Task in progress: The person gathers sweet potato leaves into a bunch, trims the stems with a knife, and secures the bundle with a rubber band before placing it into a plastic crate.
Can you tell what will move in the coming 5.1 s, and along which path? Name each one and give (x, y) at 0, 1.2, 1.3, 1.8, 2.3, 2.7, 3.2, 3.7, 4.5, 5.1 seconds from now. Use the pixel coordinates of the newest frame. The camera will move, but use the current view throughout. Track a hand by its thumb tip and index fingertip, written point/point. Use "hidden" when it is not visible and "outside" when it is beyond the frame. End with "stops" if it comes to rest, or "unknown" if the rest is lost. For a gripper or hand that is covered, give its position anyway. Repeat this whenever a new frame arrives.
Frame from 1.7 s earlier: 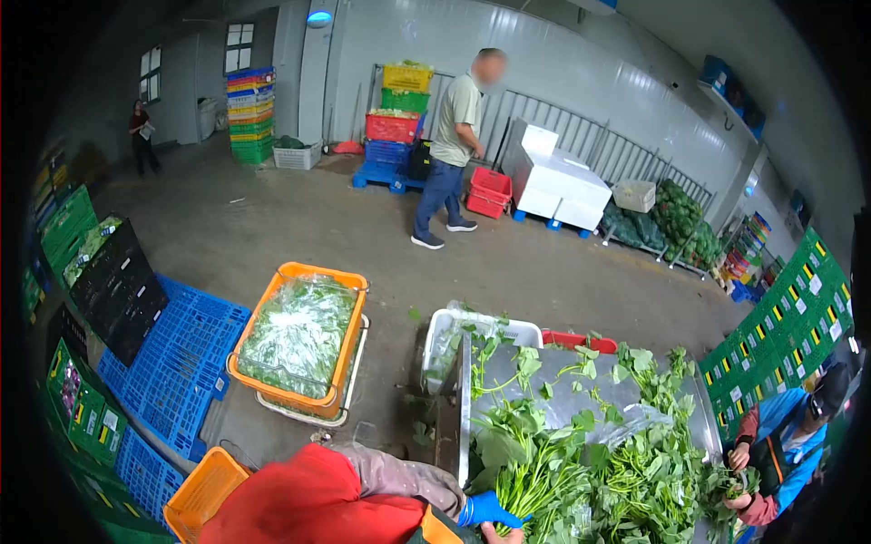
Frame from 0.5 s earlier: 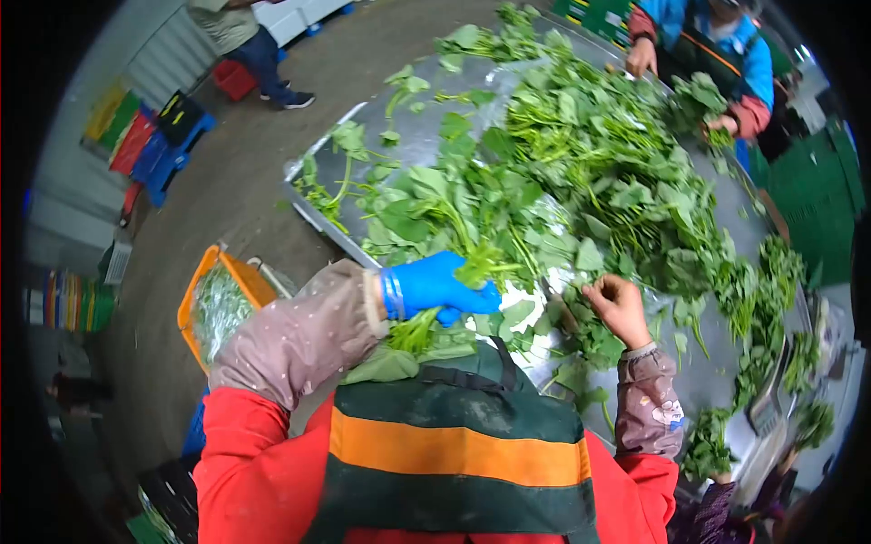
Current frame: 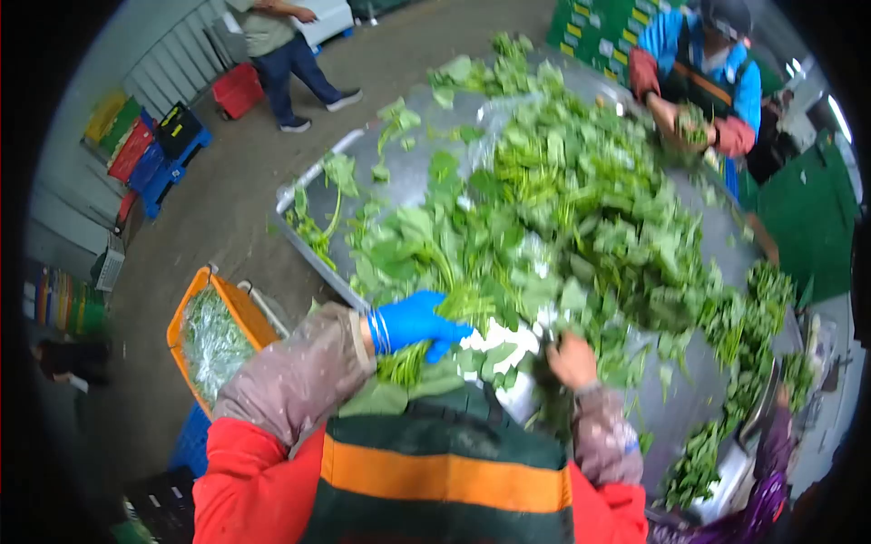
first bunch of sweet potato leaves: (419, 354) (405, 355) (411, 354) (443, 282) (646, 344) (695, 369) (703, 363) stops
curved knife with wooden handle: (551, 340) (495, 315) (500, 323) (510, 324) (518, 325) (518, 325) (518, 325) (507, 324) (560, 371) (560, 371)
left hand: (470, 331)/(464, 335) (472, 327)/(462, 316) (476, 331)/(469, 318) (520, 331)/(536, 312) (627, 449)/(663, 460) (526, 379)/(544, 362) (470, 364)/(481, 345) (429, 346)/(441, 332) (420, 291)/(431, 282) (411, 292)/(422, 286)
right hand: (553, 348)/(563, 340) (500, 335)/(501, 320) (497, 335)/(498, 325) (538, 369)/(546, 325) (673, 406)/(682, 396) (681, 411)/(693, 412) (663, 402)/(674, 399) (526, 352)/(536, 330) (511, 348)/(519, 339) (469, 311)/(478, 299)

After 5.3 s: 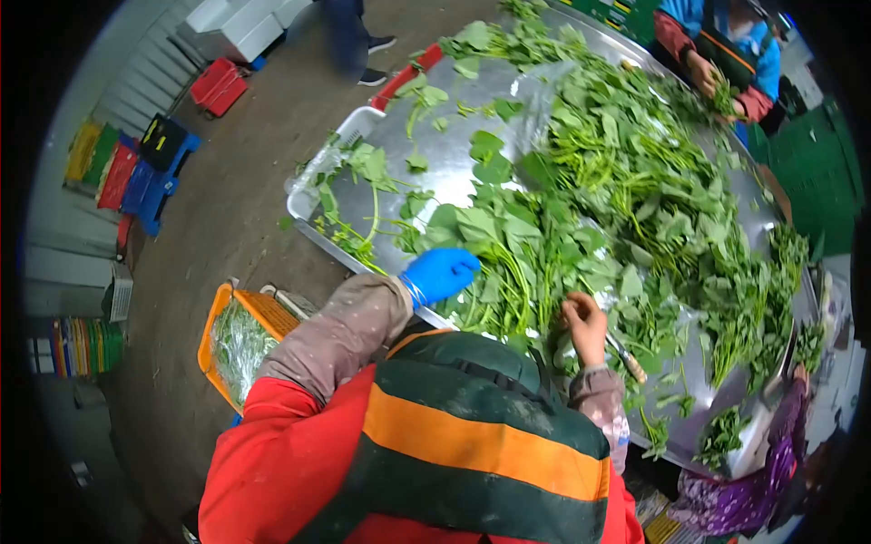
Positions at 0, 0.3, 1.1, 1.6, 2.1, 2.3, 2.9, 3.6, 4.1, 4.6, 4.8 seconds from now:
second bunch of sweet potato leaves: (493, 252) (497, 256) (480, 254) (458, 256) (510, 217) (514, 252) (507, 236) (489, 236) (464, 243) (473, 245) (492, 230)
left hand: (472, 282)/(478, 272) (523, 293)/(509, 301) (506, 297)/(522, 286) (523, 281)/(534, 271) (547, 280)/(545, 273) (537, 279)/(538, 281) (536, 292)/(538, 291) (529, 285)/(526, 287) (514, 272)/(526, 264) (521, 285)/(525, 289) (524, 285)/(524, 292)
right hand: (564, 305)/(566, 299) (529, 313)/(538, 314) (558, 317)/(566, 317) (570, 320)/(573, 313) (548, 324)/(559, 321) (542, 334)/(550, 332) (540, 313)/(534, 301) (530, 311)/(526, 303) (549, 305)/(546, 297) (526, 309)/(527, 302) (526, 305)/(526, 298)

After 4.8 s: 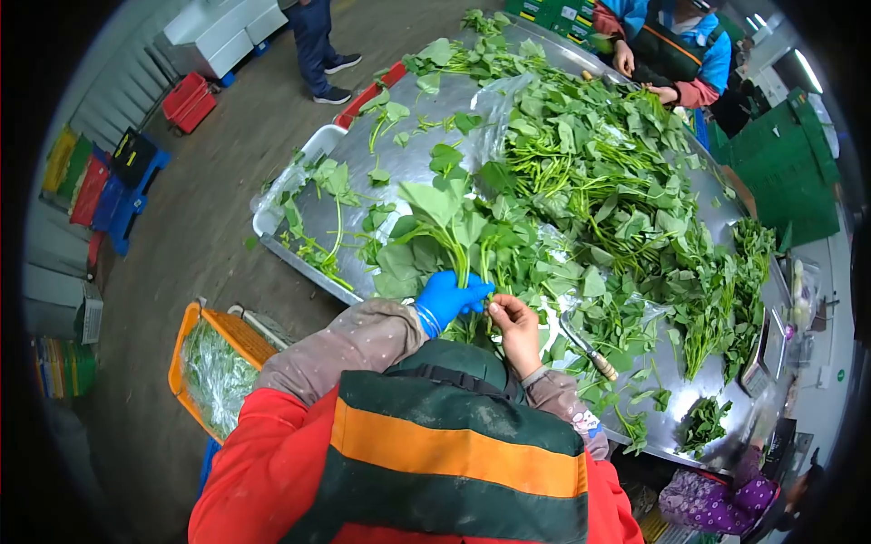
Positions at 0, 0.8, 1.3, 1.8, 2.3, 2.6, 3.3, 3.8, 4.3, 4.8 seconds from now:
second bunch of sweet potato leaves: (452, 238) (395, 241) (443, 257) (427, 263) (396, 246) (435, 244) (439, 249) (368, 256) (386, 267) (380, 263)
left hand: (486, 288)/(486, 295) (405, 238)/(419, 258) (463, 272)/(484, 277) (445, 279)/(460, 293) (436, 257)/(443, 244) (462, 274)/(476, 260) (464, 282)/(467, 285) (412, 265)/(422, 264) (422, 286)/(443, 287) (417, 278)/(435, 276)
right hand: (489, 308)/(489, 301) (542, 275)/(544, 267) (483, 308)/(483, 300) (524, 245)/(528, 222) (518, 257)/(506, 253) (494, 287)/(481, 294) (474, 289)/(478, 283) (571, 289)/(565, 279) (552, 295)/(548, 293) (560, 279)/(550, 285)

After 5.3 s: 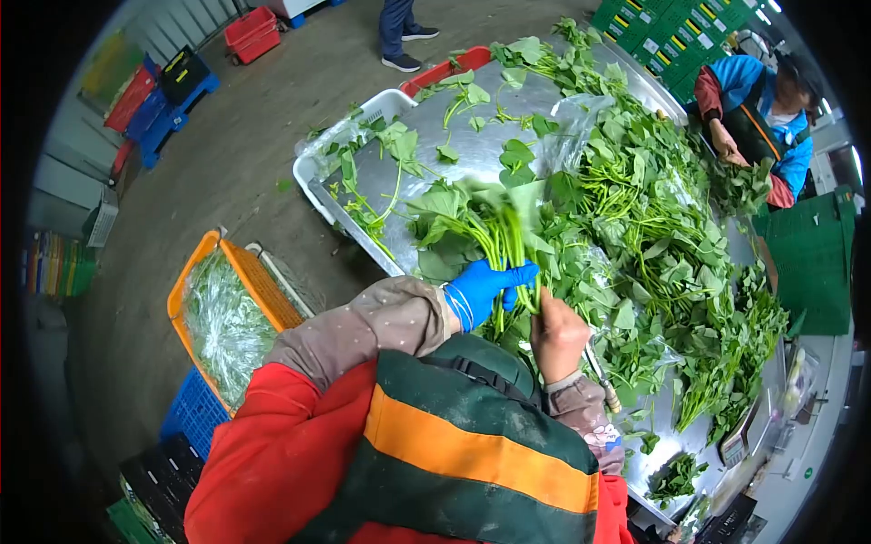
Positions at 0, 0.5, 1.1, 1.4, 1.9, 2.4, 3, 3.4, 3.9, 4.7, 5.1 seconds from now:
second bunch of sweet potato leaves: (487, 238) (468, 218) (439, 245) (459, 251) (504, 237) (462, 208) (483, 236) (485, 207) (492, 208) (484, 224) (430, 190)
left hand: (529, 275)/(529, 274) (500, 257)/(503, 254) (470, 280)/(477, 279) (482, 289)/(493, 280) (540, 280)/(539, 270) (498, 243)/(502, 239) (505, 265)/(516, 266) (525, 265)/(531, 253) (527, 250)/(532, 240) (521, 259)/(520, 250) (473, 220)/(473, 226)
right hand: (543, 312)/(547, 290) (541, 310)/(538, 306) (550, 333)/(557, 330) (611, 333)/(602, 325) (536, 320)/(534, 312) (582, 361)/(590, 350) (604, 330)/(588, 325) (560, 325)/(549, 325) (570, 323)/(570, 314) (537, 304)/(544, 282) (635, 332)/(644, 311)

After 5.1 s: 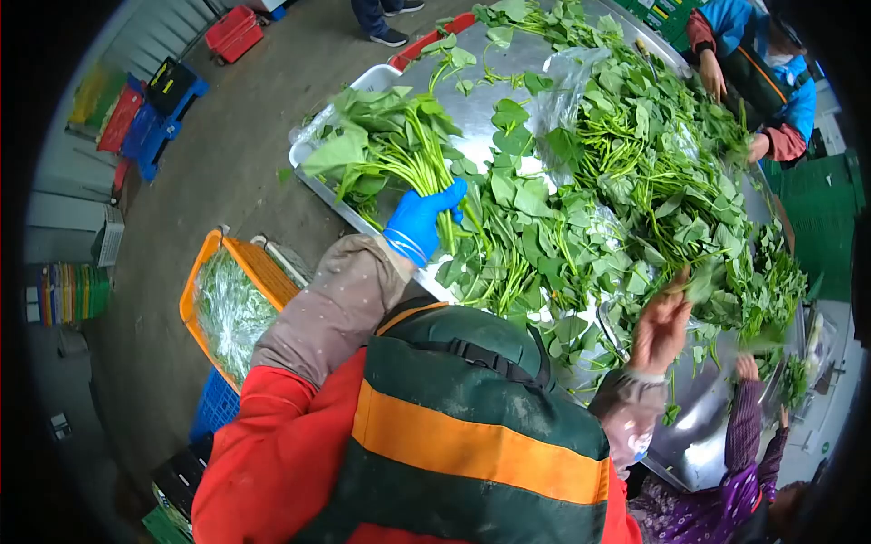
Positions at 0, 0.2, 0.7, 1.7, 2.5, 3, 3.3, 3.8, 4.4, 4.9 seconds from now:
second bunch of sweet potato leaves: (408, 160) (446, 201) (465, 201) (467, 129) (429, 102) (480, 130) (495, 163) (430, 218) (471, 189) (528, 190)
left hand: (458, 188)/(461, 193) (475, 238)/(483, 238) (508, 239)/(515, 237) (524, 176)/(525, 182) (485, 137)/(489, 140) (536, 197)/(540, 181) (538, 230)/(541, 217) (459, 256)/(468, 259) (500, 225)/(511, 224) (571, 245)/(570, 237)
right hand: (648, 302)/(657, 277) (592, 278)/(599, 270) (621, 274)/(609, 265) (574, 306)/(587, 270) (571, 301)/(592, 254) (621, 246)/(600, 252) (527, 246)/(521, 269) (538, 274)/(545, 284) (630, 293)/(620, 283) (612, 288)/(612, 277)

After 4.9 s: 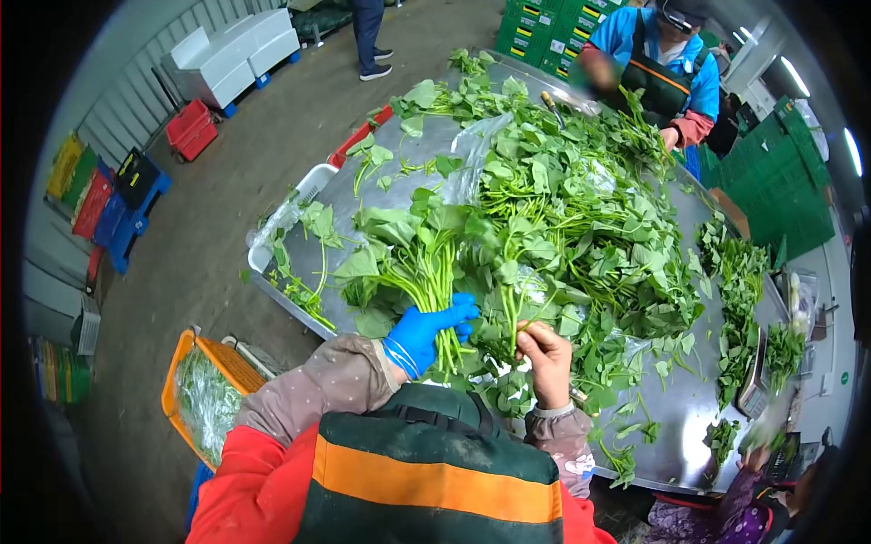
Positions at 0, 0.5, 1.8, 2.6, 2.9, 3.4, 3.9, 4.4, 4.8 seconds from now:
second bunch of sweet potato leaves: (422, 272) (455, 283) (379, 299) (390, 284) (402, 276) (425, 280) (402, 269) (416, 282) (370, 253)
left hand: (465, 309)/(469, 302) (474, 329)/(481, 317) (403, 327)/(410, 309) (418, 322)/(421, 312) (433, 318)/(436, 306) (457, 332)/(451, 322) (430, 319)/(426, 308) (444, 316)/(443, 305) (393, 274)/(403, 270)
right hand: (519, 336)/(517, 327) (480, 348)/(483, 352) (553, 343)/(553, 336) (553, 331)/(547, 334) (532, 315)/(531, 316) (508, 314)/(509, 321) (528, 296)/(525, 295) (458, 325)/(474, 320) (460, 379)/(456, 374)

